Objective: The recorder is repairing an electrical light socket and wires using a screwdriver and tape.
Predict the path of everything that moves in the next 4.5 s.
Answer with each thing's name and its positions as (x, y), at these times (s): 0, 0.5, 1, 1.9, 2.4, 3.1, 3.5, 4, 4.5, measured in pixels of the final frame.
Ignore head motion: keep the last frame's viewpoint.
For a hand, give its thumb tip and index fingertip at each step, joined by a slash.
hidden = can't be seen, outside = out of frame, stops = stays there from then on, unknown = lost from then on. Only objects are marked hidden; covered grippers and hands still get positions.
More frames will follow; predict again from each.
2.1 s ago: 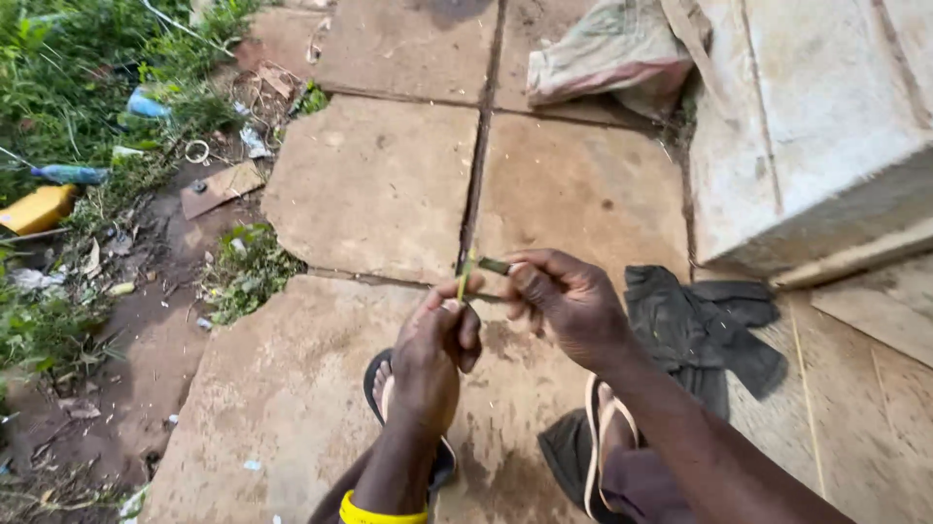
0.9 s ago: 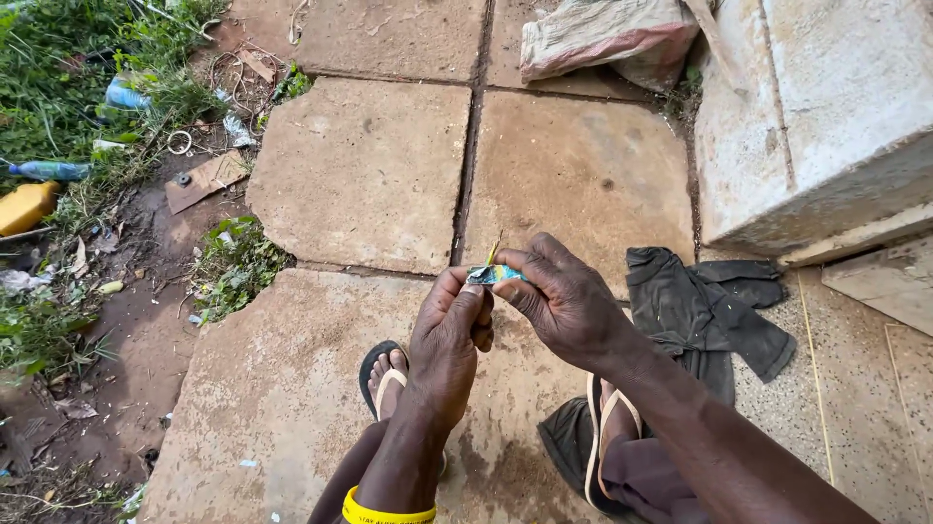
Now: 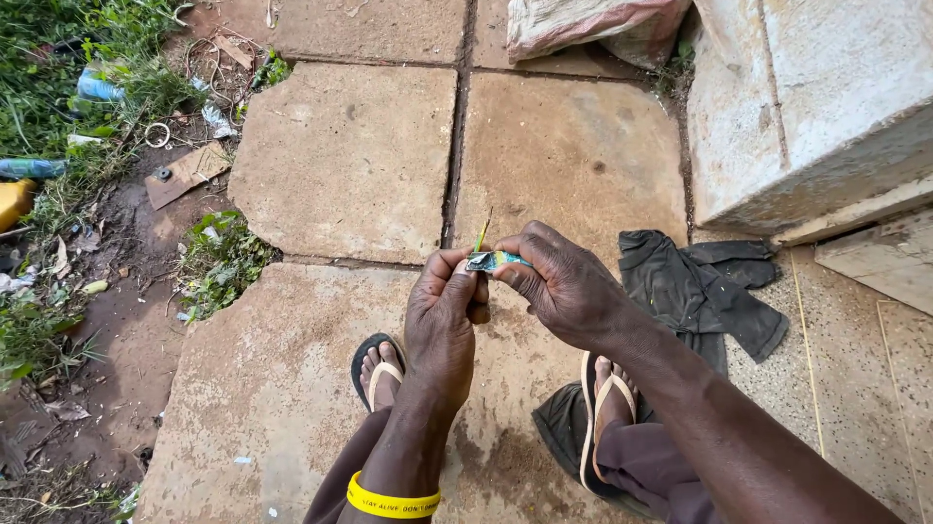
yellow-green electrical wire: (481, 240) (482, 234) (480, 247) (513, 231) (501, 228) (504, 222) (497, 231) (518, 239) (515, 241)
small blue-handled cutter: (500, 261) (502, 253) (519, 246) (514, 254) (509, 260) (512, 253) (527, 222) (544, 211) (541, 212)
left hand: (467, 265)/(480, 258) (461, 274)/(477, 249) (463, 269)/(482, 253) (486, 267)/(495, 242) (491, 266)/(500, 241) (486, 267)/(496, 234) (470, 265)/(490, 243) (501, 269)/(510, 243) (499, 268)/(510, 244)
right hand: (498, 273)/(494, 251) (500, 268)/(498, 242) (523, 258)/(512, 243) (513, 264)/(511, 248) (508, 273)/(502, 249) (512, 264)/(506, 243) (536, 241)/(516, 250) (555, 222)/(545, 237) (549, 224)/(537, 235)

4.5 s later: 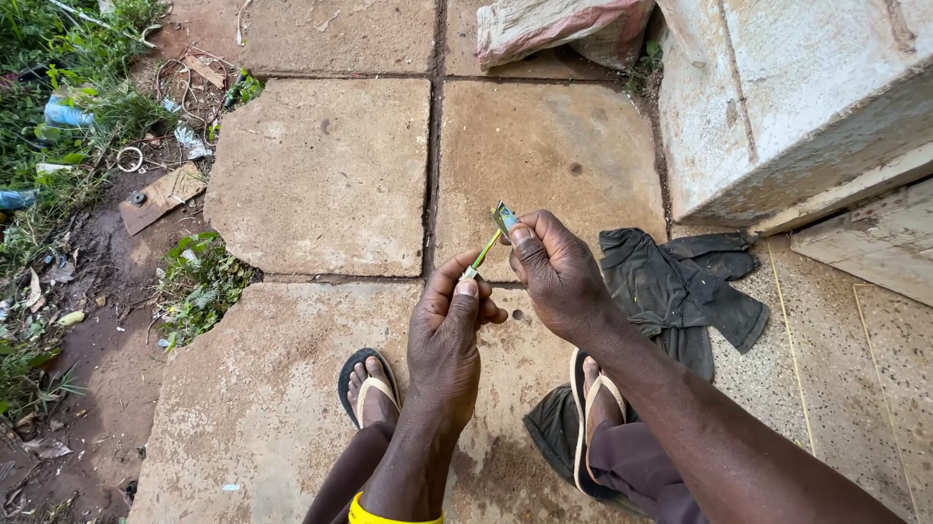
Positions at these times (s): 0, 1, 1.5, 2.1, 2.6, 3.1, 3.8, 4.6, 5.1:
small blue-handled cutter: (509, 221) (498, 228) (507, 223) (497, 228) (494, 232) (487, 238) (483, 246) (469, 265) (474, 264)
right hand: (517, 233)/(507, 245) (506, 242)/(495, 256) (515, 238)/(503, 247) (505, 245)/(494, 253) (502, 248)/(489, 259) (500, 250)/(486, 263) (492, 257)/(482, 267) (476, 277)/(472, 282) (489, 272)/(483, 296)

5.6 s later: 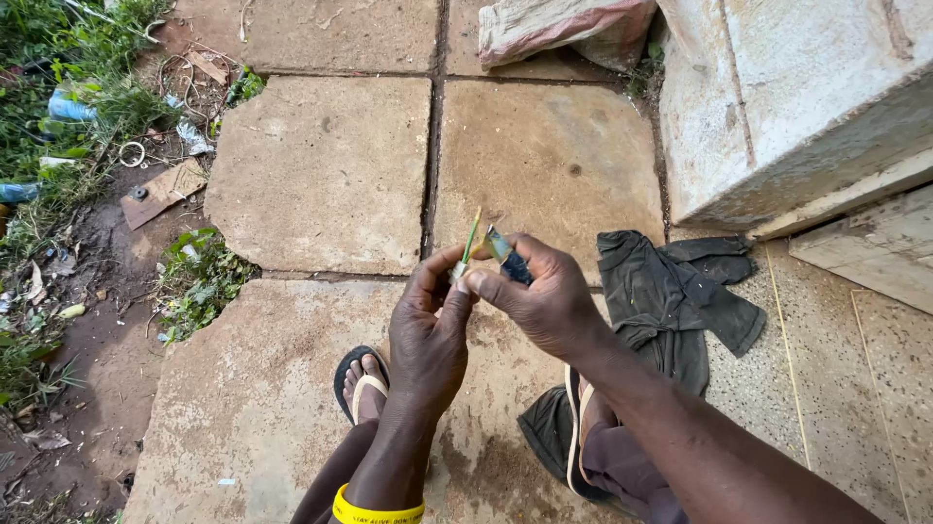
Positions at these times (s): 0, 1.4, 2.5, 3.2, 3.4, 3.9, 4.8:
yellow-green electrical wire: (471, 242) (449, 236) (481, 245) (482, 247) (480, 250) (480, 253) (488, 247)
small blue-handled cutter: (506, 256) (494, 260) (512, 222) (505, 223) (503, 224) (497, 229) (510, 221)
left hand: (467, 281)/(467, 253) (436, 268)/(453, 253) (467, 275)/(470, 258) (468, 277)/(474, 261) (468, 280)/(473, 259) (467, 282)/(473, 261) (460, 273)/(481, 259)
right hand: (475, 279)/(473, 259) (485, 275)/(478, 242) (516, 235)/(505, 239) (510, 235)/(502, 246) (510, 236)/(500, 253) (506, 243)/(493, 263) (519, 234)/(506, 249)

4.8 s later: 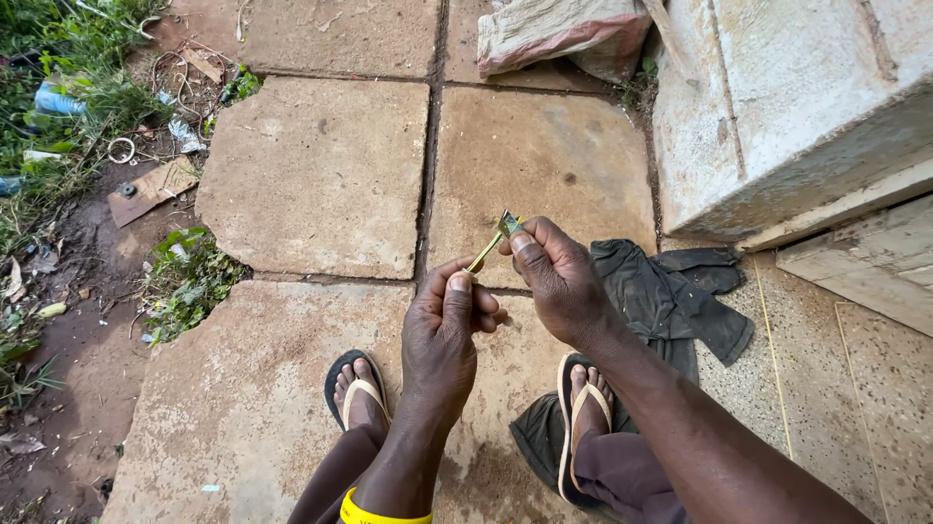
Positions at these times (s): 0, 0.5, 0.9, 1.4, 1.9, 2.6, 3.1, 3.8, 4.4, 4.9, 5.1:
yellow-green electrical wire: (488, 250) (487, 253) (486, 252) (483, 254) (488, 248) (480, 255) (483, 251) (483, 252) (465, 243) stops
small blue-handled cutter: (512, 226) (514, 226) (509, 227) (506, 229) (482, 260) (499, 238) (476, 258) (501, 260) (467, 272) (461, 273) (459, 272)
left hand: (461, 276)/(481, 262) (459, 278)/(479, 263) (457, 276)/(476, 261) (456, 279)/(476, 264) (459, 278)/(478, 262) (456, 277)/(481, 262) (454, 277)/(474, 265) (458, 276)/(476, 261) (436, 269)/(459, 259) stops
right hand: (520, 238)/(507, 253) (520, 240)/(506, 255) (515, 240)/(503, 257) (512, 243)/(500, 262) (494, 263)/(486, 281) (506, 252)/(493, 270) (484, 271)/(484, 289) (506, 258)/(497, 291) (484, 279)/(471, 253) (476, 286)/(462, 251) (474, 291)/(460, 259)

